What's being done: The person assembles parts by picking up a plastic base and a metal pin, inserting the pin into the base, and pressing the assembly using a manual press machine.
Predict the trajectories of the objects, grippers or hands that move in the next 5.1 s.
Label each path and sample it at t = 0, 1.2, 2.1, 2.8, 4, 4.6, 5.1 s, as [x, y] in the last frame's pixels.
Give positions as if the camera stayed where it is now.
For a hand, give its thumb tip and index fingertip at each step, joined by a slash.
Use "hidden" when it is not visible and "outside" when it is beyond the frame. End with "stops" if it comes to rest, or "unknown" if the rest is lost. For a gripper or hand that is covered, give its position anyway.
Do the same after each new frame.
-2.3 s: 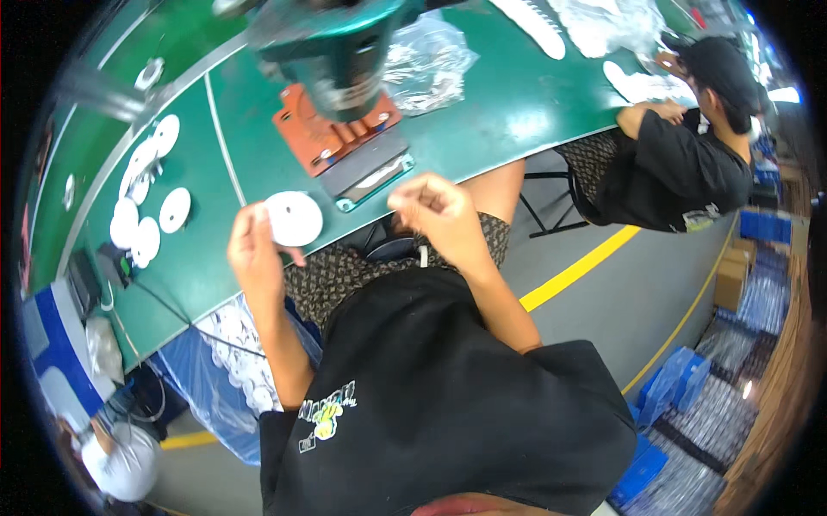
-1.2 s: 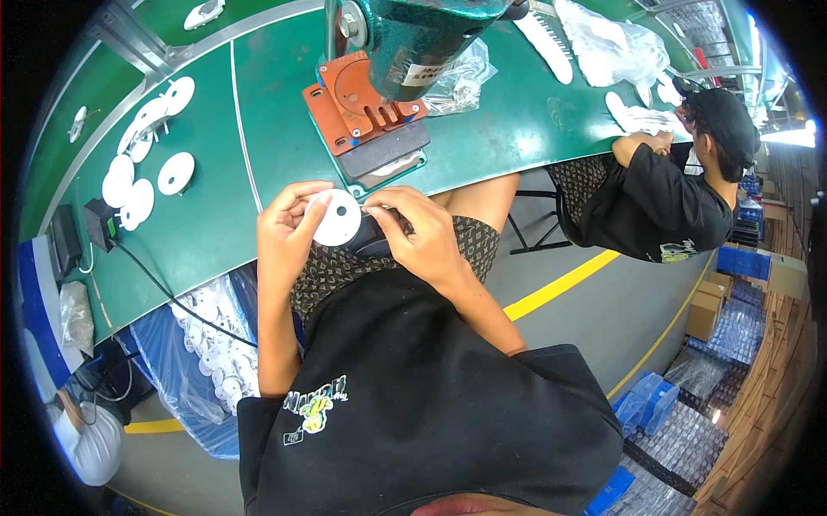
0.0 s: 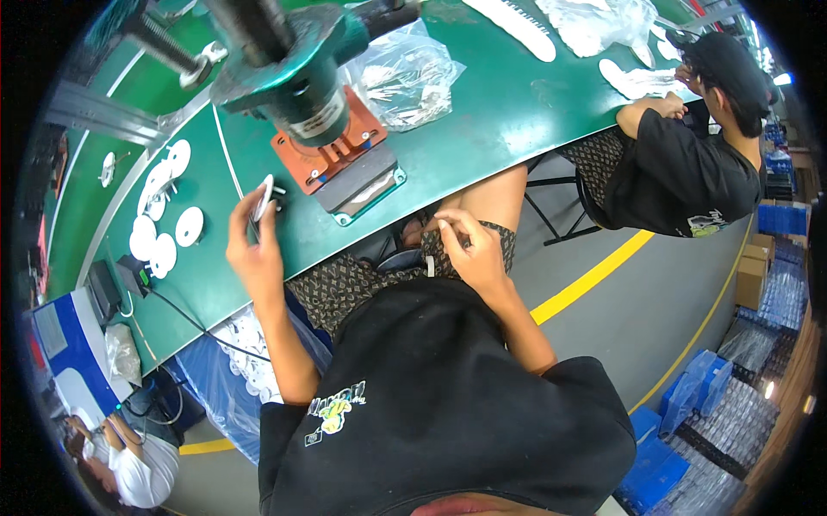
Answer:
white plastic disc base: [264, 199] [326, 141] [350, 158] [556, 66] hidden hidden hidden
white plastic disc base: [190, 226] [190, 226] [190, 226] [190, 226] [275, 208] [308, 213] [313, 223]
small metal pin: hidden hidden hidden hidden hidden [419, 111] [331, 232]
left hand: [270, 209]/[252, 195] [341, 153]/[318, 122] [354, 178]/[338, 146] [205, 234]/[189, 221] [273, 236]/[253, 196] [310, 234]/[300, 210] [327, 242]/[312, 219]

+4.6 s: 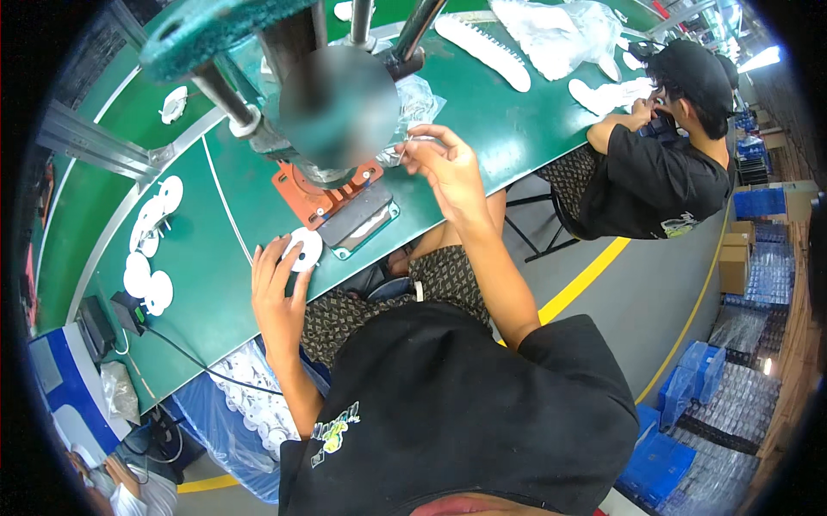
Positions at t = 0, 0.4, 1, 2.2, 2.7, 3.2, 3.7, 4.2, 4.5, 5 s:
white plastic disc base: [302, 249] [306, 260] [305, 257] [323, 178] [317, 166] [289, 186] [297, 238] [375, 241] [532, 98] [520, 82]
press lever with red knob: [420, 23] hidden hidden hidden [533, 251] outside stops
small metal pin: [403, 146] [327, 266] hidden hidden hidden hidden hidden hidden hidden hidden
left hand: [304, 269]/[294, 246] [322, 276]/[306, 255] [315, 281]/[304, 261] [354, 183]/[303, 151] [345, 191]/[302, 142] [306, 217]/[271, 174] [300, 247]/[276, 219] [363, 268]/[367, 243] [163, 216]/[154, 212] [170, 188]/[166, 165]
right hand: [407, 150]/[405, 132] [338, 272]/[334, 260] [313, 284]/[303, 267] unknown

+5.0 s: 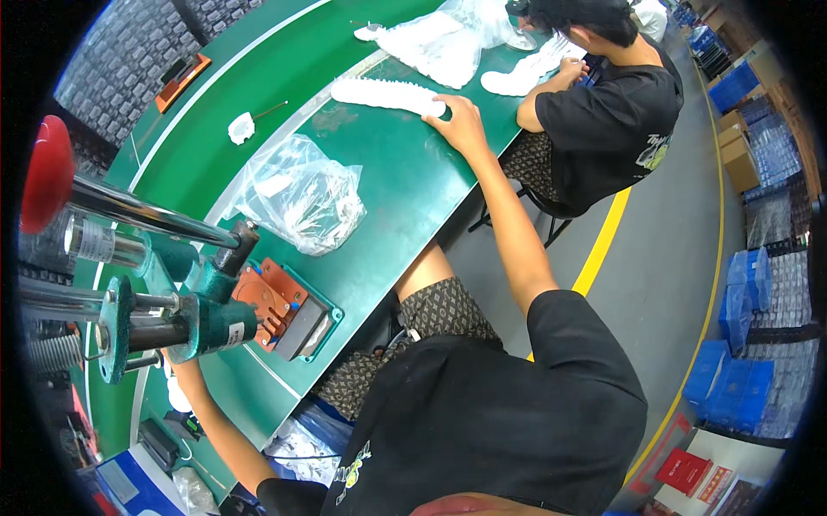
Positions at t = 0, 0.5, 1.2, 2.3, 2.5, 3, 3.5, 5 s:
white plastic disc base: hidden [237, 343] [284, 360] [298, 373] [285, 369] [279, 307] [268, 298] [450, 131]
press lever with red knob: [152, 217] [152, 217] [152, 217] [152, 217] [152, 217] [252, 165] [260, 145] [216, 146]
left hand: [183, 312]/[172, 295] [225, 345]/[210, 332] [303, 368]/[264, 349] [320, 377]/[285, 354] [304, 381]/[286, 366] [297, 309]/[264, 288] [301, 303]/[264, 280] [231, 348]/[227, 343]
right hand: [424, 120]/[437, 99] [317, 224]/[320, 217] [325, 325]/[312, 320] [319, 376]/[305, 368] [330, 369]/[311, 357] [300, 27]/outside unknown

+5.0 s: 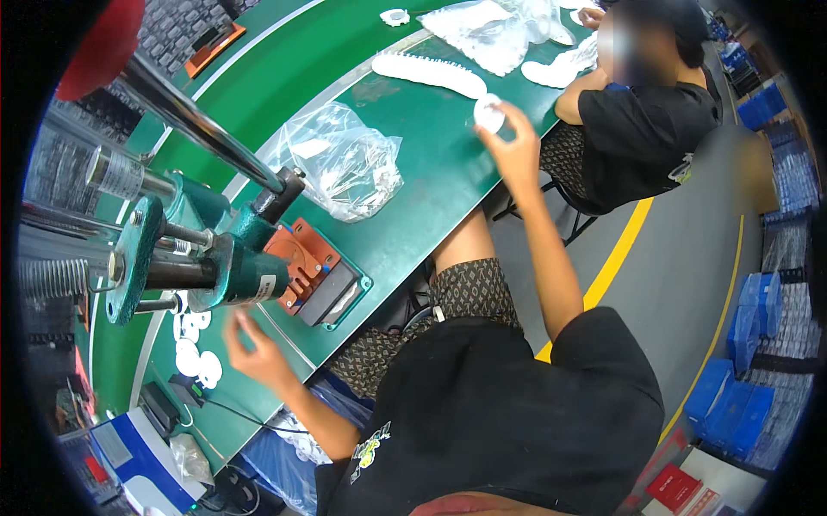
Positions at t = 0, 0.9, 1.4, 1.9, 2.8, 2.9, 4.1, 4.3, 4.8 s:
white plastic disc base: hidden hidden [218, 319] [245, 325] [297, 357] [296, 359] [303, 357] [305, 352] [286, 340]
left hand: [248, 316]/[244, 310] [227, 311]/[212, 307] [217, 326]/[200, 319] [238, 329]/[224, 320] [326, 353]/[317, 331] [331, 356]/[320, 334] [336, 352]/[317, 339] [331, 349]/[316, 335] [312, 336]/[301, 321]
right hand: [473, 134]/[489, 114] [414, 154]/[416, 144] [344, 191]/[343, 181] [341, 191]/[339, 178] [332, 333]/[327, 324] [333, 333]/[330, 324] [334, 351]/[315, 345] [337, 351]/[321, 343] [384, 294]/[371, 279]

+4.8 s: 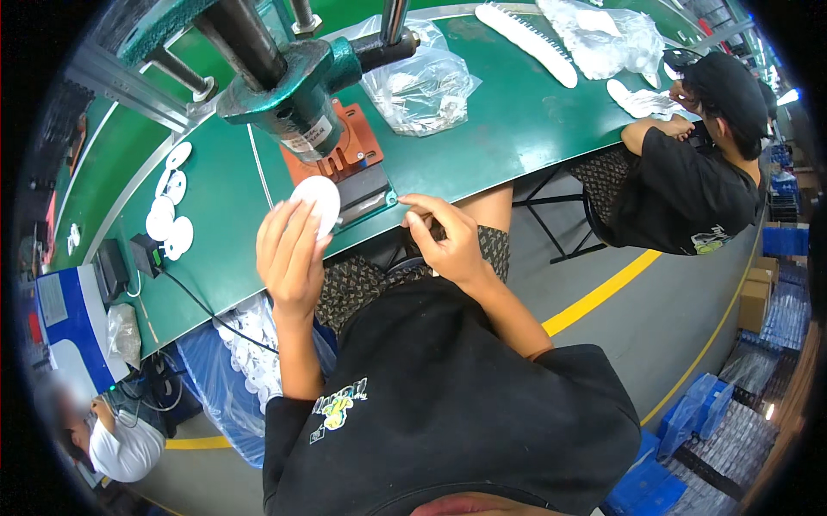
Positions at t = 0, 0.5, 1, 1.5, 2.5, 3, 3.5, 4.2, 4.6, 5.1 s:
white plastic disc base: [315, 206] [332, 159] [332, 146] [338, 173] [572, 87] hidden hidden hidden hidden hidden
white plastic disc base: [181, 235] [181, 235] [181, 235] [181, 235] [189, 229] [194, 232] [270, 206] [290, 223] [314, 239] [320, 241]
press lever with red knob: [394, 18] outside [502, 60] outside stops
left hand: [317, 230]/[313, 209] [340, 179]/[334, 146] [357, 169]/[338, 130] [350, 189]/[329, 159] [199, 222]/[185, 215] [180, 237]/[177, 227] [263, 203]/[247, 187] [307, 235]/[289, 203] [330, 254]/[317, 220] [332, 252]/[313, 222]

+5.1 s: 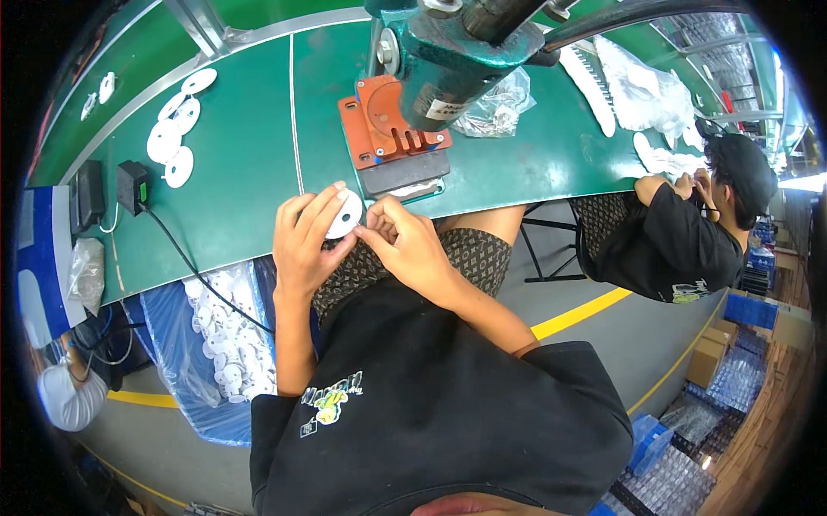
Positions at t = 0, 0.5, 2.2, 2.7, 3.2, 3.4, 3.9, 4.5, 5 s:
white plastic disc base: [340, 214] [356, 219] [463, 128] [441, 129] [475, 211] [501, 212] [632, 148] hidden hidden
white plastic disc base: [180, 166] [180, 166] [180, 166] [180, 166] [180, 166] [180, 166] [175, 171] [249, 184] [301, 163]
press lever with red knob: [607, 18] hidden hidden [563, 163] outside stops
left hand: [346, 229]/[341, 193] [342, 233]/[341, 208] [414, 157]/[398, 102] [410, 150]/[393, 91] [409, 212]/[401, 178] [416, 232]/[410, 194] [185, 170]/[165, 164] [225, 182]/[241, 181] [283, 155]/[278, 149]

